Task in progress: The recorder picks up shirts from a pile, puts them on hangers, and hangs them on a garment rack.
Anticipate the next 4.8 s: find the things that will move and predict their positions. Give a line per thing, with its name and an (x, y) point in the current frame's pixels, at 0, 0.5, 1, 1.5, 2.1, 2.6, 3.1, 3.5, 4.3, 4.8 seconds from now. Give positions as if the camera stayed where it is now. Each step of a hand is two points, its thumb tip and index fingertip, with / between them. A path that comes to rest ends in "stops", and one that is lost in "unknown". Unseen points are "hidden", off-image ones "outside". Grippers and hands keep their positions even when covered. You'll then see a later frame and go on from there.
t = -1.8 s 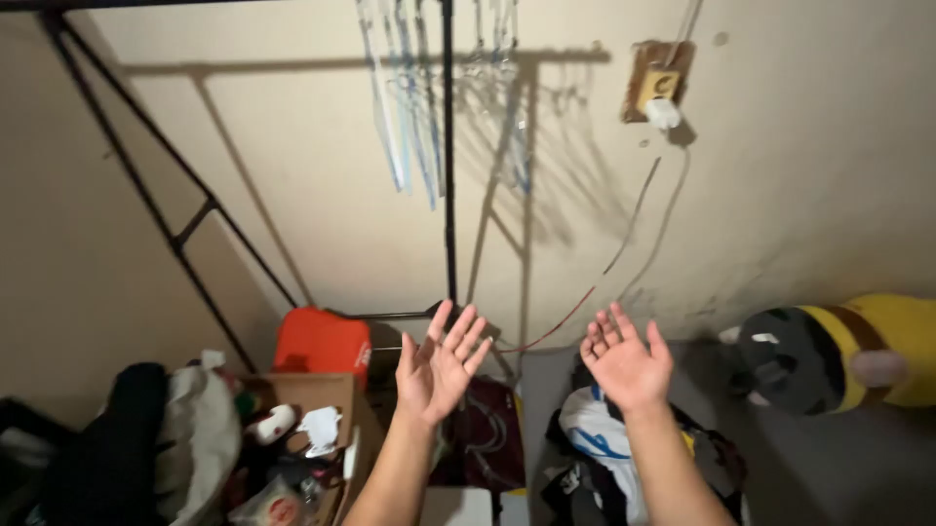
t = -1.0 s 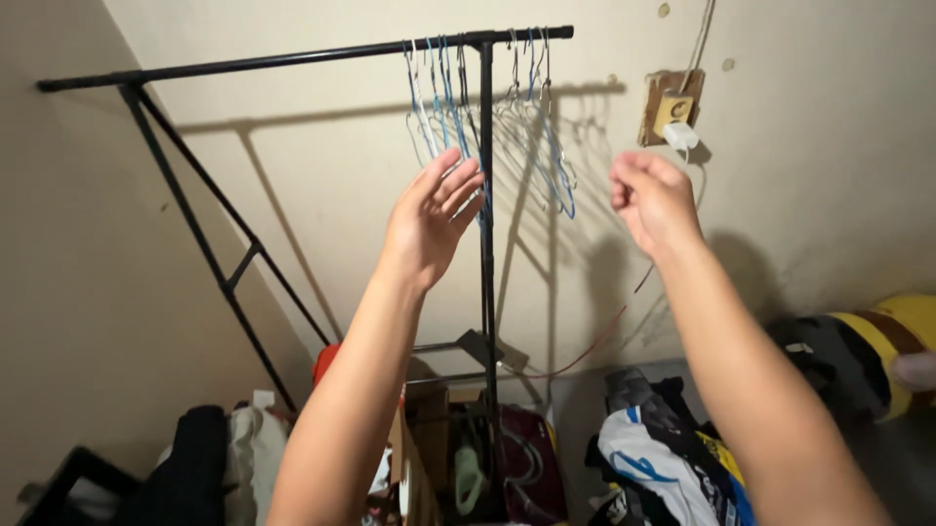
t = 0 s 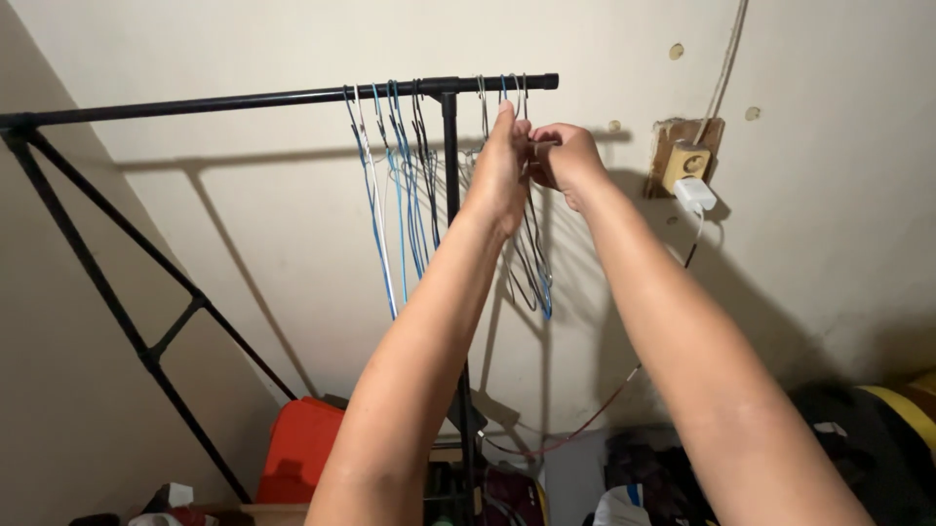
dark wire hanger: (532, 197) (550, 194) (601, 201) (735, 236) (925, 479) outside outside outside outside outside
white, black and blue jersey: (626, 508) (626, 508) (626, 508) (626, 508) (626, 508) (626, 508) (626, 508) (626, 508) (626, 508) outside
left hand: (503, 105)/(529, 121) (515, 89)/(538, 108) (586, 122)/(581, 96) (705, 211)/(754, 130) (827, 499)/(924, 409) outside/(902, 525) outside outside outside outside
right hand: (532, 146)/(529, 142) (545, 134)/(534, 129) (601, 122)/(598, 103) (810, 171)/(798, 169) outside outside outside outside outside outside

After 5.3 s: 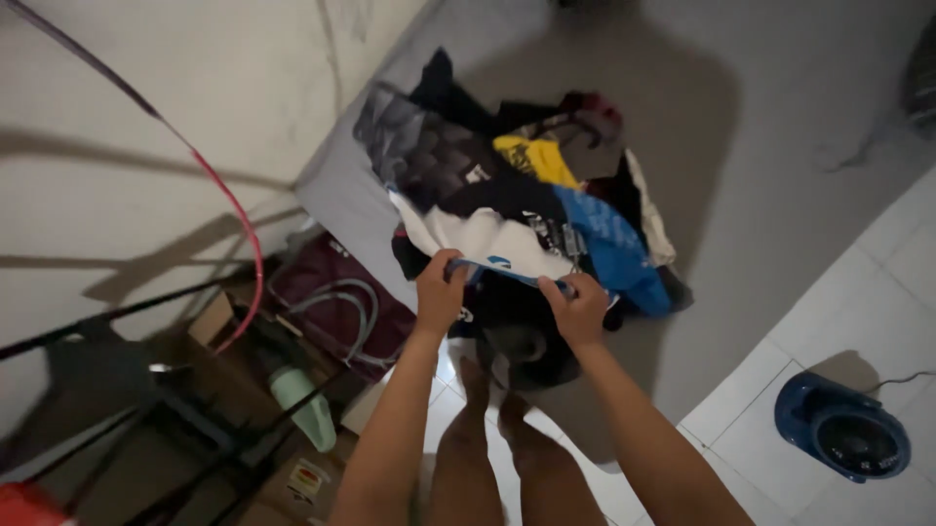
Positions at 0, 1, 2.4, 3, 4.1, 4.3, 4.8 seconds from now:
dark wire hanger: (570, 256) outside hidden hidden hidden hidden hidden
white, black and blue jersey: (526, 241) (689, 347) hidden outside hidden hidden hidden
left hand: (464, 266)/(460, 258) (595, 214)/(569, 187) unknown
right hand: (544, 281)/(560, 287) outside unknown

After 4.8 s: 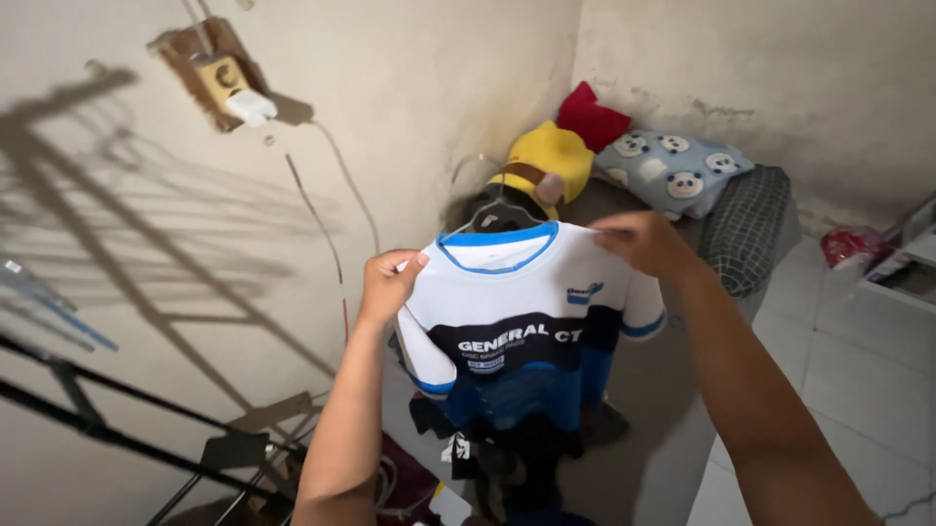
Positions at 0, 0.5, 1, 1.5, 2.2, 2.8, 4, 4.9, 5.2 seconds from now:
dark wire hanger: (497, 222) (445, 237) (350, 354) (180, 522) outside outside outside hidden hidden
white, black and blue jersey: (519, 333) (475, 354) (419, 409) (320, 520) outside outside outside outside outside
left hand: (425, 257)/(427, 261) (367, 282)/(355, 296) (278, 399)/(268, 413) outside outside unknown
right hand: (597, 240)/(593, 229) (549, 248)/(546, 245) (473, 336)/(448, 335) (320, 454)/(301, 462) outside outside outside outside outside

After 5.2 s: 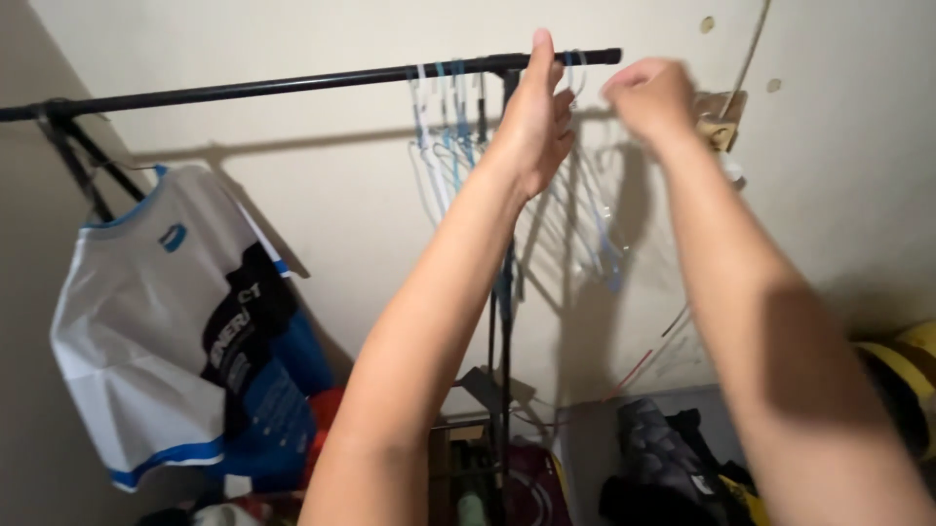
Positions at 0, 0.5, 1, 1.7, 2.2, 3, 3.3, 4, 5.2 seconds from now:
silver wire hanger: (588, 190) (582, 180) (651, 164) (838, 185) (918, 403) outside outside outside outside
left hand: (535, 39)/(556, 64) (574, 61)/(575, 82) (624, 32)/(623, 54) (841, 133)/(858, 82) (866, 455)/outside outside outside outside outside
right hand: (610, 88)/(608, 87) (585, 115)/(598, 136) (652, 86)/(643, 100) (925, 126)/(901, 138) outside outside outside outside outside

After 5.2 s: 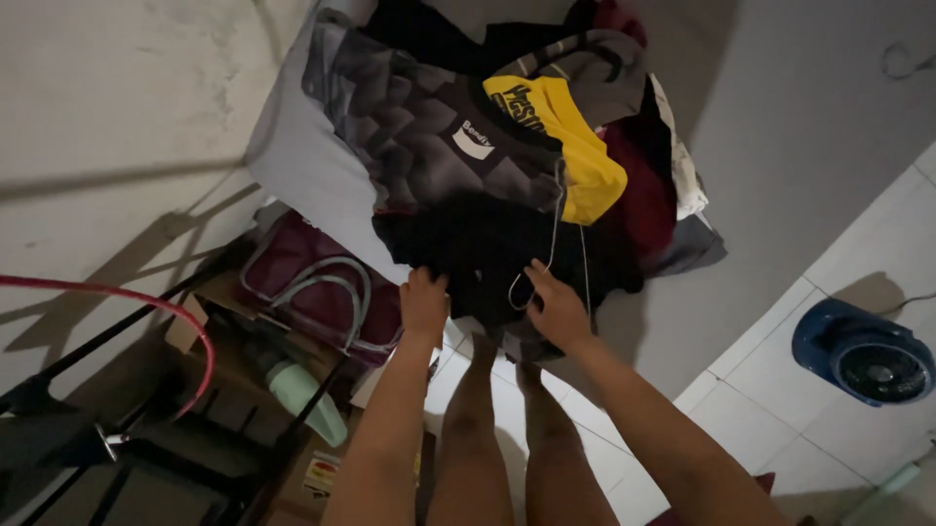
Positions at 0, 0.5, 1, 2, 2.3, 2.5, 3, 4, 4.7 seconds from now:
black polo shirt: (497, 256) (494, 257) (546, 284) hidden hidden hidden hidden hidden hidden
left hand: (443, 297)/(443, 281) (452, 291)/(452, 275) (532, 272)/(513, 279) unknown
right hand: (532, 302)/(527, 269) (534, 297)/(528, 277) (527, 324)/(562, 302) unknown

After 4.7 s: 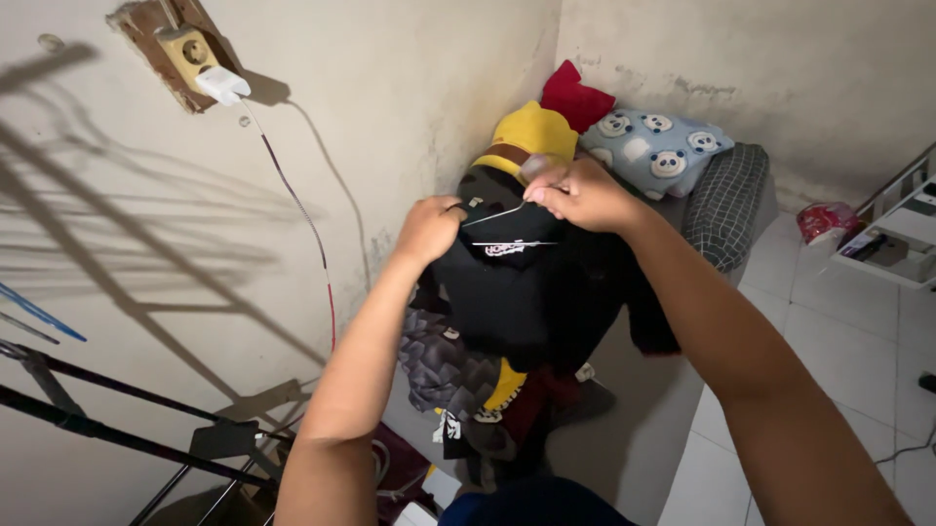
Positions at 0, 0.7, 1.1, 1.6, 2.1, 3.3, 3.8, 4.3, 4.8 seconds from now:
silver wire hanger: (519, 224) (528, 228) (525, 232) (517, 211) (501, 221) (234, 478) outside hidden hidden
black polo shirt: (534, 292) (525, 307) (523, 309) (509, 284) (509, 298) outside outside hidden outside
left hand: (461, 213)/(466, 213) (463, 233)/(460, 229) (452, 238)/(457, 229) (439, 226)/(445, 215) (423, 251)/(419, 245) outside outside unknown
right hand: (535, 194)/(531, 199) (535, 191)/(531, 200) (553, 185)/(548, 201) (568, 191)/(563, 183) (569, 215)/(570, 207) (358, 393)/(361, 405) outside unknown

